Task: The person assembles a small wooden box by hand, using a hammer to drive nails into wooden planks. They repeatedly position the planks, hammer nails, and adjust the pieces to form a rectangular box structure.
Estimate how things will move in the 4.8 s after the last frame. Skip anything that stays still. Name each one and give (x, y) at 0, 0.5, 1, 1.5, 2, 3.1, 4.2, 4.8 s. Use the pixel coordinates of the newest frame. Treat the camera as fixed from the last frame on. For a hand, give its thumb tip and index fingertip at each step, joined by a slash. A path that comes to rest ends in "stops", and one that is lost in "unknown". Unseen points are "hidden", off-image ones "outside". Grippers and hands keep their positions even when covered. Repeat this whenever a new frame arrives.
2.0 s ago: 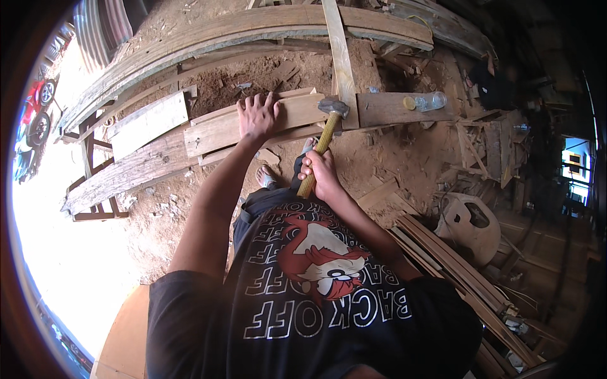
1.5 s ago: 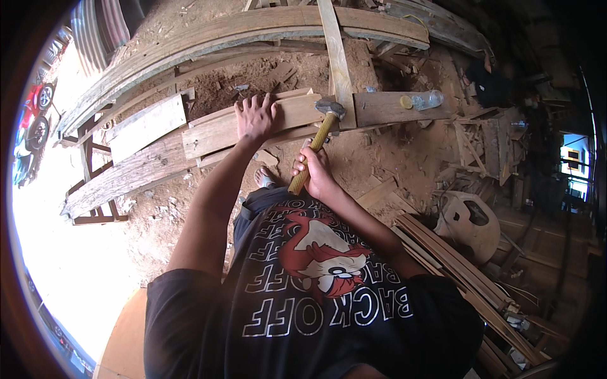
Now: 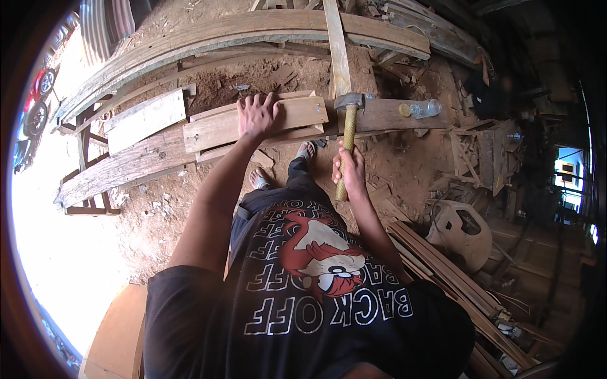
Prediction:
yellow-handled hammer: (348, 135) (339, 142) (343, 148) (336, 138) (345, 137) (326, 141) (324, 137) (329, 142)
right hand: (341, 149)/(337, 144) (327, 157)/(329, 150) (328, 160)/(332, 152) (322, 158)/(327, 148) (330, 154)/(334, 144) (315, 156)/(316, 148) (327, 164)/(336, 143) (329, 166)/(337, 151)

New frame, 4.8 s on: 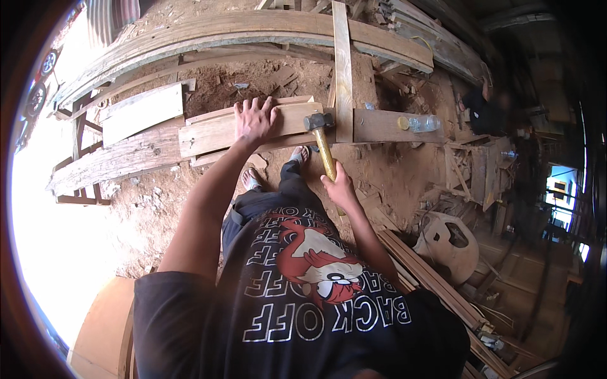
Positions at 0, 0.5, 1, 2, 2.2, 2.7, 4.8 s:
yellow-handled hammer: (325, 152) (350, 148) (361, 137) (365, 135) (328, 138) (333, 142) (395, 139)
left hand: (275, 110)/(268, 96) (276, 109)/(269, 96) (276, 109)/(269, 95) (277, 112)/(269, 99) (276, 109)/(269, 95) (278, 108)/(271, 96) (269, 144)/(276, 109)
right hand: (323, 175)/(333, 160) (344, 173)/(346, 169) (346, 163)/(351, 158) (350, 160)/(355, 154) (331, 162)/(338, 148) (336, 165)/(344, 154) (386, 158)/(391, 156)

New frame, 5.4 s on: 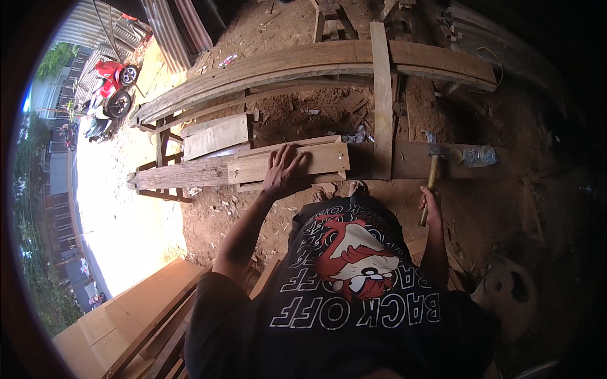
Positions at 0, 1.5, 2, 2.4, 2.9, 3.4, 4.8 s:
wooden plank box: (289, 163) (283, 168) (287, 164) (296, 167) (291, 165) (293, 157) (304, 152)
left hand: (308, 185)/(305, 151) (252, 199)/(261, 198) (237, 201)/(252, 199) (230, 167)/(247, 170) (229, 156)/(247, 160) (233, 159)/(243, 154) (246, 129)/(251, 146)
right hand: (422, 187)/(422, 189) (319, 143)/(318, 128) (289, 152)/(288, 137) (375, 133)/(384, 138) (353, 138)/(366, 146) (358, 145)/(375, 144) (361, 123)/(357, 140)

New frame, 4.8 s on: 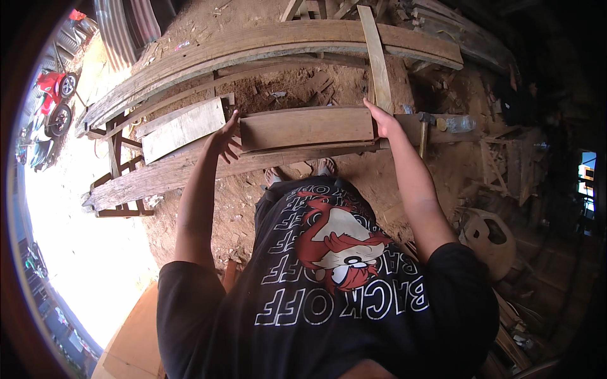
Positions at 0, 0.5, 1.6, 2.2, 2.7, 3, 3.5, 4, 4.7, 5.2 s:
wooden plank box: (306, 129) (306, 128) (308, 139) (310, 141) (308, 143) (308, 142) (310, 138) (313, 139) stops
left hand: (238, 109)/(236, 131) (238, 109)/(238, 132) (237, 139)/(243, 134) (248, 146)/(238, 142) (241, 143)/(242, 143) (238, 143)/(245, 143) (256, 134)/(245, 122) (301, 134)/(290, 116) (299, 145)/(289, 128) (300, 136)/(288, 119)
right hand: (363, 97)/(354, 114) (360, 100)/(355, 119) (373, 129)/(362, 130) (368, 138)/(362, 137) (373, 129)/(372, 130) (373, 125)/(371, 128) (344, 123)/(351, 105) (327, 128)/(331, 113) (326, 136)/(331, 122) (327, 127)/(330, 115)

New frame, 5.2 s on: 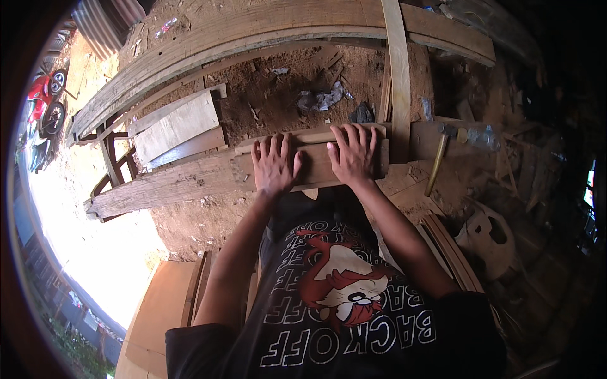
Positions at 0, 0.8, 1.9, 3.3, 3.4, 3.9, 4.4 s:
wooden plank box: (317, 158) (312, 150) (312, 142) (316, 148) stops
left hand: (299, 154)/(286, 133) (295, 132)/(285, 113) (303, 134)/(292, 116) (233, 159)/(242, 155) (237, 163)/(245, 162) (220, 164)/(231, 159) (228, 137)/(233, 141)
right hand: (331, 144)/(336, 128) (341, 117)/(344, 101) (320, 129)/(324, 113) (396, 127)/(396, 128) (394, 134)/(397, 136) (400, 130)/(405, 123) (382, 118)/(382, 118)

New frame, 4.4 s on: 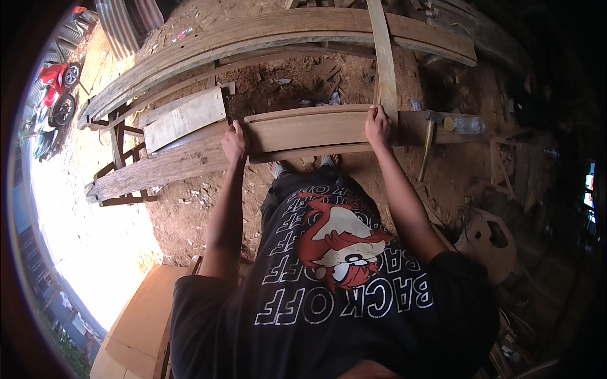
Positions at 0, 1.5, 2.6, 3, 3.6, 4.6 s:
wooden plank box: (310, 132) (311, 134) (310, 132) (312, 131) (313, 133) (293, 131)
left hand: (235, 119)/(238, 127) (302, 110)/(295, 111) (237, 120)/(231, 107) (313, 144)/(316, 117) (303, 147)/(307, 120) (212, 120)/(219, 127)
right hand: (372, 106)/(372, 108) (309, 110)/(310, 106) (389, 119)/(400, 111) (331, 137)/(336, 111) (311, 142)/(312, 116) (356, 103)/(354, 104)

